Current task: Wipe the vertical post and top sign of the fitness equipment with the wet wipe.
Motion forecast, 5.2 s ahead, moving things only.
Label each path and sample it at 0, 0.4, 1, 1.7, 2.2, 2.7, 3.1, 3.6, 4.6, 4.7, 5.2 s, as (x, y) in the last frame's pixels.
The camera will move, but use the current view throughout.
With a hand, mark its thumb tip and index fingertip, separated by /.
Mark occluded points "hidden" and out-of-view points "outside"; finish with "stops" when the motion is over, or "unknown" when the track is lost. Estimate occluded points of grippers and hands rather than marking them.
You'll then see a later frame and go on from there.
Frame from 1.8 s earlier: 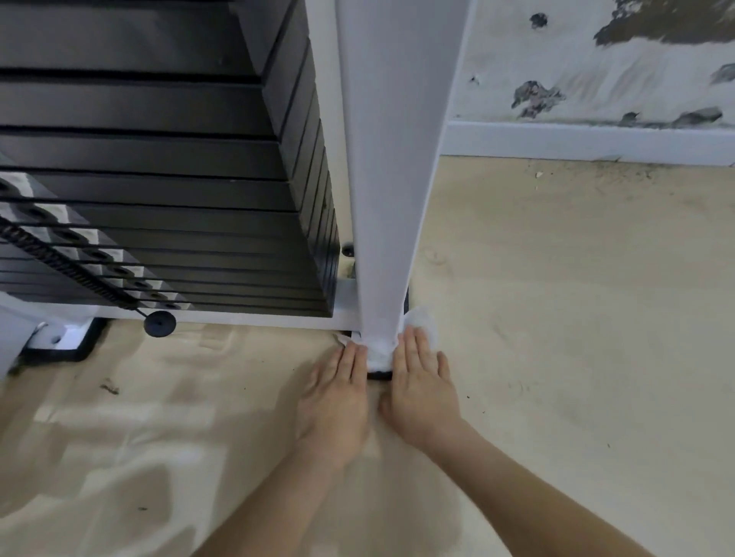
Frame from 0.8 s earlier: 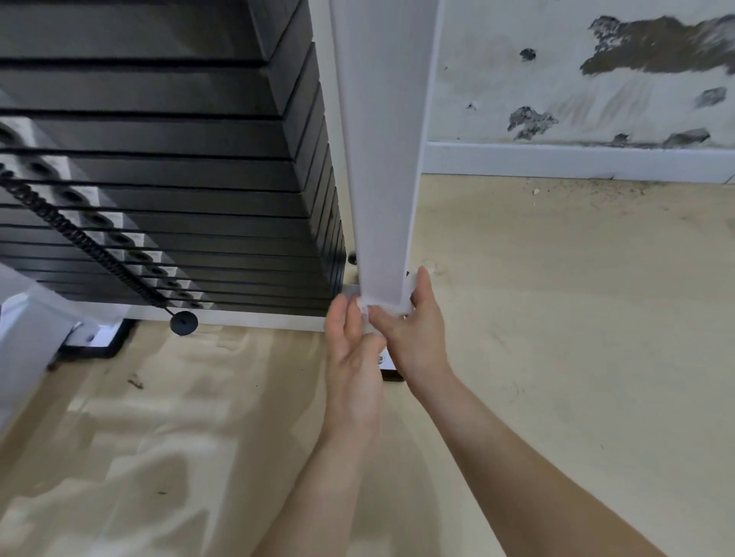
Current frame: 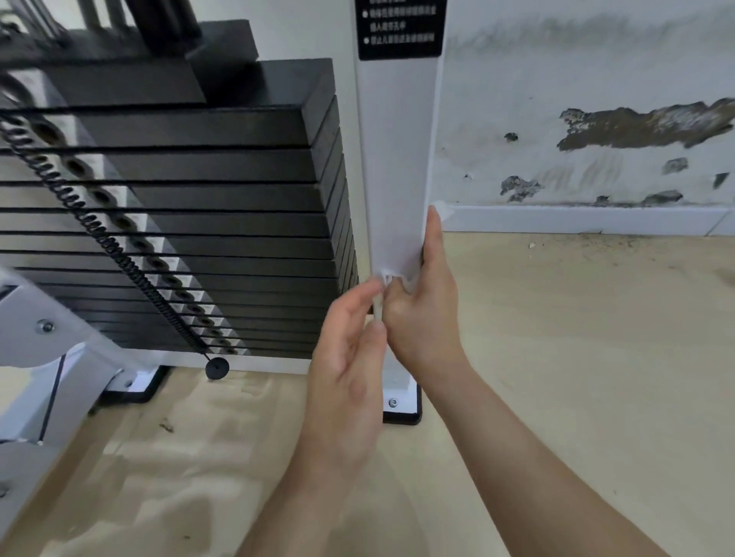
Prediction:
white wet wipe: (396, 279) (393, 198) (404, 180) outside outside outside outside outside hidden hidden hidden
left hand: (376, 323)/(386, 282) (370, 281)/(388, 220) (366, 129)/(360, 55) (356, 2)/outside outside outside outside outside unknown
right hand: (393, 285)/(426, 221) (382, 183)/(463, 112) (330, 163)/(430, 108) outside outside outside outside outside unknown

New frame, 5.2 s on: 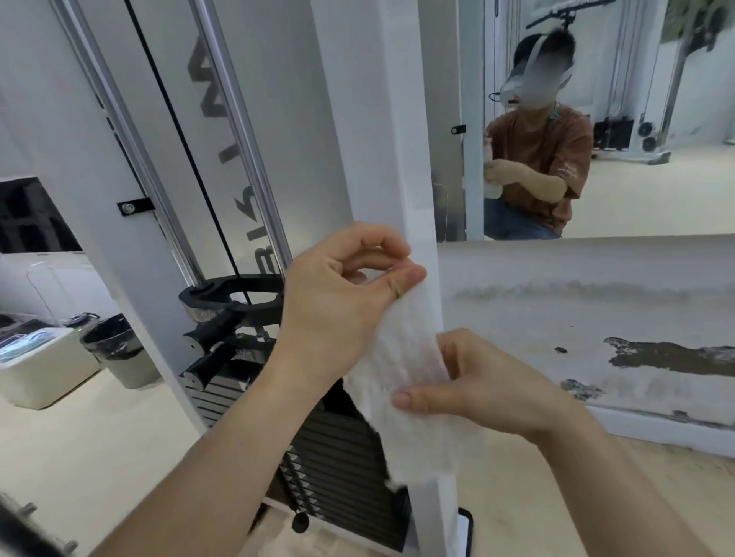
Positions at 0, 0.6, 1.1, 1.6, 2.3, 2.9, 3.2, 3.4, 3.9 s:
white wet wipe: (408, 373) (394, 294) (396, 233) (390, 243) (387, 153) (379, 151) (361, 12) (365, 53) outside
left hand: (426, 271)/(411, 248) (346, 243)/(337, 242) (363, 255)/(376, 234) (358, 226)/(355, 199) (335, 151)/(350, 133) (324, 71)/(357, 70) outside/(361, 21) outside outside
right hand: (396, 388)/(387, 365) (434, 242)/(427, 241) (354, 219)/(424, 173) (349, 217)/(420, 165) (341, 128)/(418, 97) (359, 128)/(427, 95) outside (327, 38)/(413, 46) outside

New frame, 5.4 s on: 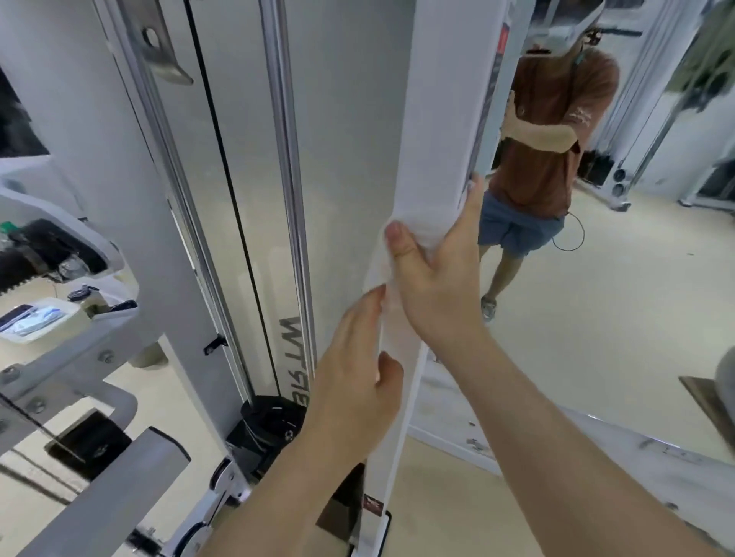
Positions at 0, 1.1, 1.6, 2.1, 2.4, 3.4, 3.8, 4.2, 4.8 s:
white wet wipe: (419, 239) (451, 159) outside outside outside outside outside outside outside
left hand: (383, 352)/(394, 288) (418, 109)/(411, 134) outside outside outside outside outside outside outside
right hand: (392, 236)/(461, 197) (419, 121)/(476, 101) outside outside outside outside outside outside outside

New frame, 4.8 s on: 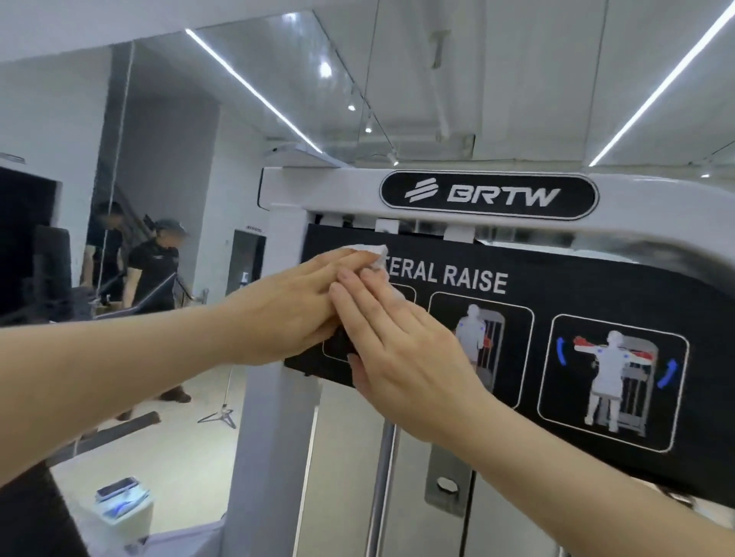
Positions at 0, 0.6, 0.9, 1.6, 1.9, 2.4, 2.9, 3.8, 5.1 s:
white wet wipe: (373, 264) (283, 221) (290, 215) (459, 171) (601, 183) (671, 183) outside outside (392, 263)
left hand: (358, 315)/(382, 266) (260, 284)/(277, 258) (280, 266)/(289, 232) (404, 265)/(427, 206) (470, 271)/(499, 206) (598, 254)/(638, 193) outside (672, 416)/outside (327, 376)/(340, 286)
right hand: (362, 342)/(348, 283) (289, 290)/(296, 220) (303, 309)/(311, 236) (401, 253)/(440, 185) (501, 253)/(570, 186) (559, 261)/(613, 193) (725, 393)/outside (658, 496)/(714, 424) (353, 345)/(382, 269)

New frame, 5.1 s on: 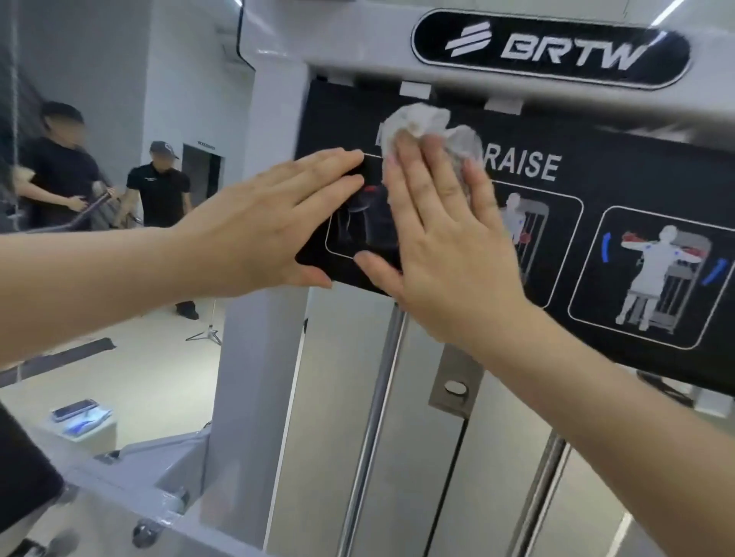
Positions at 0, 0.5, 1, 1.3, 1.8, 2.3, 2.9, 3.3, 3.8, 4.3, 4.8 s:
white wet wipe: (427, 138) (408, 178) (391, 214) (332, 223) (492, 139) (532, 157) (491, 285) (504, 297) (457, 380) (674, 223) (633, 194)
left hand: (334, 277)/(352, 172) (317, 264)/(334, 163) (313, 268)/(328, 153) (313, 261)/(314, 162) (303, 268)/(317, 173) (321, 279)/(331, 174) (424, 295)/(453, 188) (418, 296)/(455, 184) (413, 298)/(472, 216) (435, 299)/(470, 214) (453, 306)/(494, 214)
right hand: (370, 240)/(410, 149) (292, 271)/(297, 214) (357, 304)/(372, 227) (340, 251)/(329, 241) (408, 236)/(448, 151) (444, 258)/(504, 173) (463, 358)/(476, 273) (503, 360)/(478, 305) (470, 394)/(456, 383) (564, 303)/(650, 221) (575, 276)/(628, 200)

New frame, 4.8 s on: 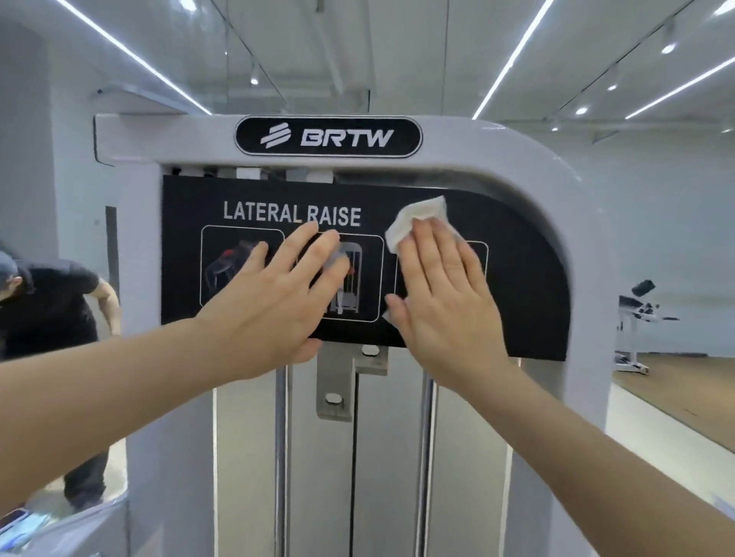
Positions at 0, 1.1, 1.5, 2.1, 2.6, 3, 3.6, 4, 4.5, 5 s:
white wet wipe: (419, 226) (615, 269) (604, 367) (590, 498) (611, 542) outside (599, 554) outside outside outside
left hand: (318, 332)/(333, 255) (654, 329)/(628, 328) unknown
right hand: (397, 292)/(419, 230) (572, 373)/(595, 373) unknown

